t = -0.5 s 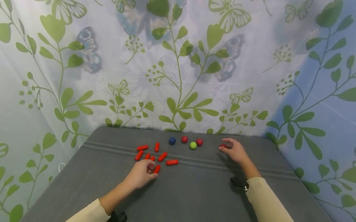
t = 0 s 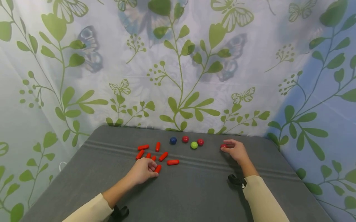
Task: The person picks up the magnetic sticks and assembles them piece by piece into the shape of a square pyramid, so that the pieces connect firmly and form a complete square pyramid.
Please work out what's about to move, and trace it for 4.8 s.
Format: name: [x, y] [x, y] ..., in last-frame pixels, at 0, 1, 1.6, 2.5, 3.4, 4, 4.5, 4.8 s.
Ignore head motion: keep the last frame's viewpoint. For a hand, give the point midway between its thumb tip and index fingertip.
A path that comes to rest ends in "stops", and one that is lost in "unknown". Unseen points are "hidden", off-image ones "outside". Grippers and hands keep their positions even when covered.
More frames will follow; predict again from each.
red magnetic ball: [223, 147] [223, 150] [219, 160] [209, 182] [205, 189] stops
red magnetic stick: [157, 170] [159, 173] [168, 175] [184, 182] [194, 187] stops
left hand: [159, 173] [161, 175] [171, 177] [187, 184] [195, 190] [194, 186] [185, 159] [180, 145]
right hand: [225, 146] [224, 150] [221, 160] [211, 183] [207, 190] stops

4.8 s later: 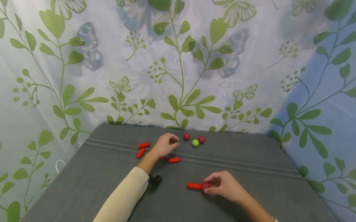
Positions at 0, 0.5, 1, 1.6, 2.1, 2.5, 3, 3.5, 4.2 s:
blue magnetic ball: [174, 138] [175, 138] [175, 138] [174, 138] [175, 140] [178, 148] [182, 167] [182, 180] [184, 183]
left hand: [181, 143] [178, 136] [179, 137] [178, 138] [179, 140] [181, 148] [187, 169] [186, 182] [187, 185]

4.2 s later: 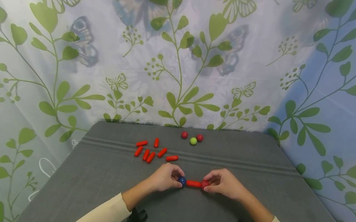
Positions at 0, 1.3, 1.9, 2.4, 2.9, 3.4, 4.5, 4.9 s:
red magnetic ball: [205, 184] [205, 188] [208, 191] [212, 195] [211, 196] [209, 196] [204, 195] [202, 196]
red magnetic stick: [194, 184] [193, 184] [197, 184] [203, 184] [205, 183] [204, 183] stops
blue magnetic ball: [182, 182] [181, 182] [187, 178] [195, 175] [199, 173] [199, 173] [200, 171] [201, 171]
red magnetic stick: [172, 158] [172, 159] [172, 159] [172, 159] [173, 163] [178, 165] [190, 170] [191, 171]
left hand: [185, 184] [171, 158] [173, 160] [174, 160] [175, 164] [180, 167] [191, 172] [192, 173]
right hand: [207, 186] [195, 186] [199, 185] [205, 184] [205, 182] stops

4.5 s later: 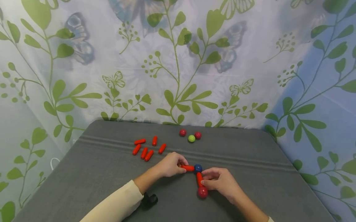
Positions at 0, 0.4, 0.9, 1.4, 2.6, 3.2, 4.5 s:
left hand: [189, 170] [191, 171] [190, 170] [189, 170] [185, 142] [185, 130] [189, 135]
right hand: [204, 179] [202, 179] [202, 179] [204, 176] [201, 169] stops

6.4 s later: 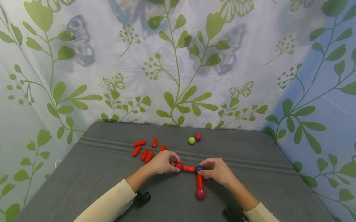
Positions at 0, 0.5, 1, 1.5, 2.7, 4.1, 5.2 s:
red magnetic ball: [200, 194] [200, 194] [190, 192] [178, 186] [177, 189] [176, 184] [176, 184]
red magnetic stick: [200, 181] [200, 181] [194, 181] [189, 184] [189, 190] [188, 185] [188, 185]
blue magnetic ball: [199, 170] [199, 170] [200, 171] [199, 181] [201, 191] [199, 186] [199, 186]
red magnetic stick: [189, 168] [189, 168] [190, 166] [194, 170] [199, 180] [198, 173] [198, 174]
red magnetic ball: [178, 166] [178, 167] [181, 161] [190, 161] [198, 169] [196, 163] [197, 164]
red magnetic stick: [149, 157] [149, 157] [149, 157] [149, 157] [149, 157] [151, 152] [162, 160]
left hand: [182, 168] [182, 168] [190, 185] [183, 189] [181, 190] [152, 155] [166, 161]
right hand: [201, 171] [200, 170] [200, 171] [202, 178] [201, 170] [200, 172] [200, 174]

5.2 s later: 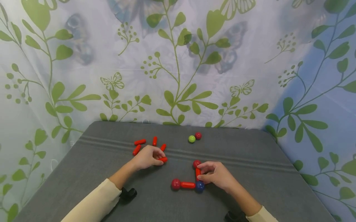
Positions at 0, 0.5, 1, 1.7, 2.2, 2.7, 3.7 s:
red magnetic stick: [162, 160] [173, 159] [183, 161] [189, 164] stops
left hand: [166, 162] [178, 161] [187, 163] [191, 167] [191, 166] [191, 163] [194, 138]
right hand: [200, 174] [200, 173] [199, 173] [200, 175] [203, 167] [198, 164] [199, 164]

